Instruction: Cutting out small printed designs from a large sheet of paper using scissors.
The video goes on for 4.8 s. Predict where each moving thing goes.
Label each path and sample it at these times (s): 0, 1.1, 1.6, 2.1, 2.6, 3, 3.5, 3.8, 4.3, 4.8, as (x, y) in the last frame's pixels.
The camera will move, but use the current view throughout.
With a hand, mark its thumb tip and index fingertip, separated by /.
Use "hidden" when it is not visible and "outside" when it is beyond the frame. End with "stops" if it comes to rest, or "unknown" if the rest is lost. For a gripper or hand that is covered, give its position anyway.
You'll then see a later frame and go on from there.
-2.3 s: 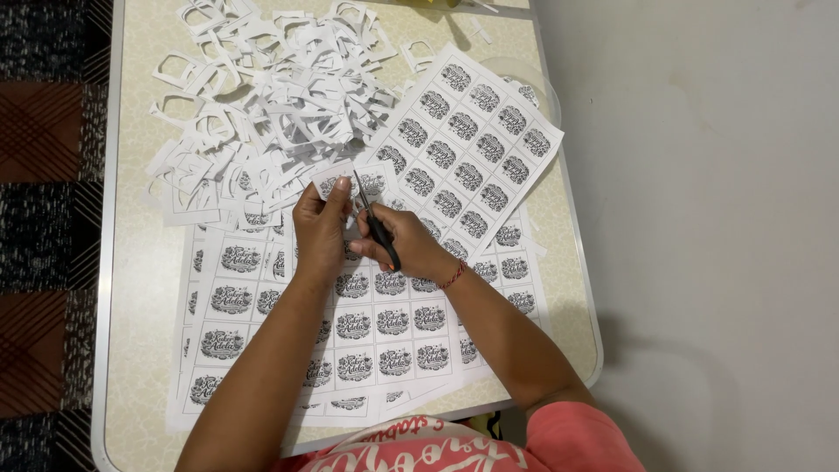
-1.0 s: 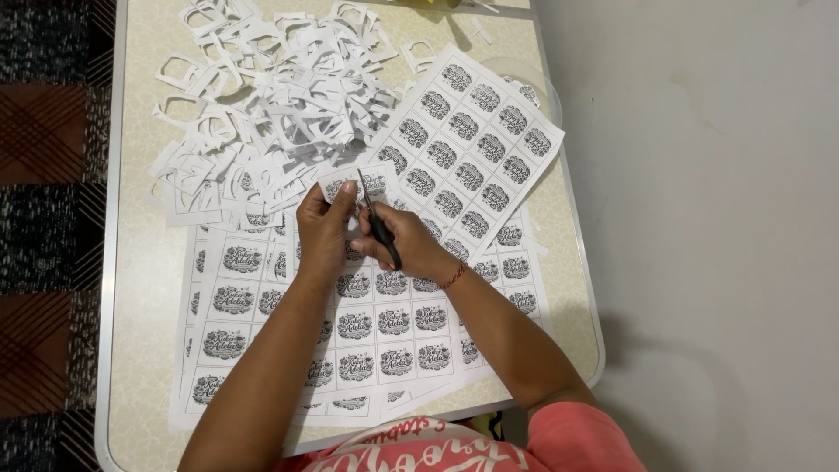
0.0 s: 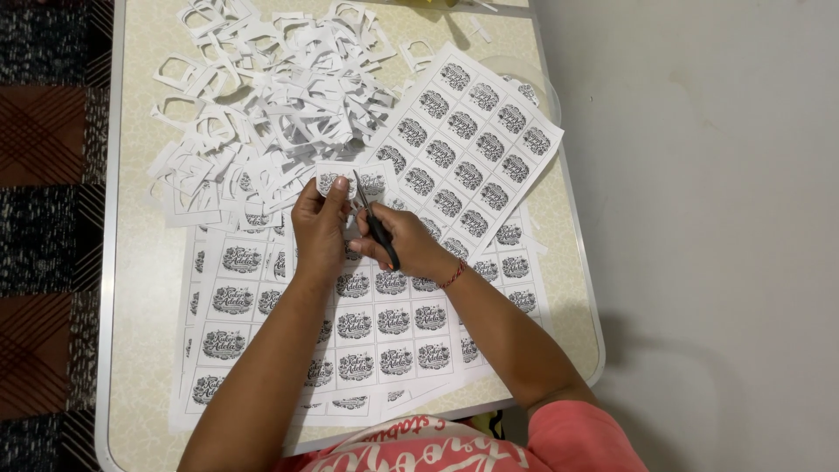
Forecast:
left hand: (344, 177)/(340, 201) (329, 174)/(334, 196) (328, 173)/(333, 195) (338, 180)/(335, 202) (346, 184)/(339, 202) (339, 183)/(338, 196) (345, 181)/(343, 195) (358, 196)/(354, 205) (355, 196)/(356, 191) (350, 196)/(351, 189)

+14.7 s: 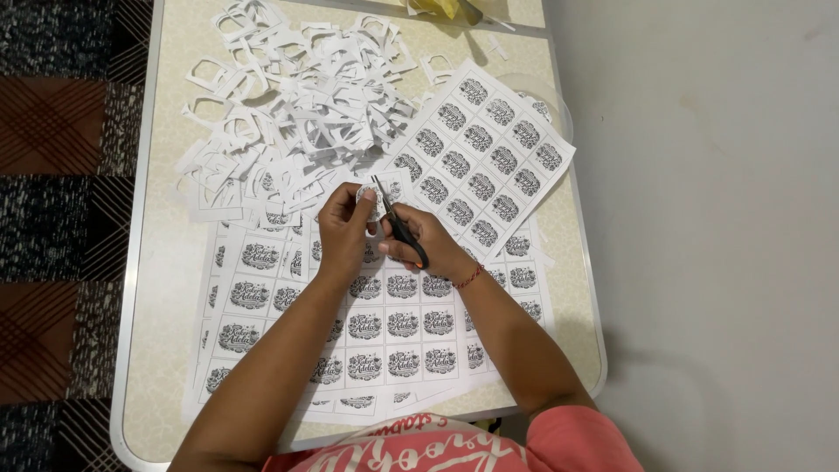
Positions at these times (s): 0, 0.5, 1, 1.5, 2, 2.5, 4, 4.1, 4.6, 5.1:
small printed paper label: (368, 201) (365, 199) (364, 199) (366, 198) (362, 195) stops
left hand: (369, 192)/(375, 201) (367, 191)/(371, 200) (365, 190)/(369, 200) (366, 189)/(371, 199) (360, 188)/(366, 199) (353, 185)/(358, 192) (366, 191)/(368, 195) (366, 192)/(368, 196) (367, 191)/(369, 199) (359, 190)/(365, 195)

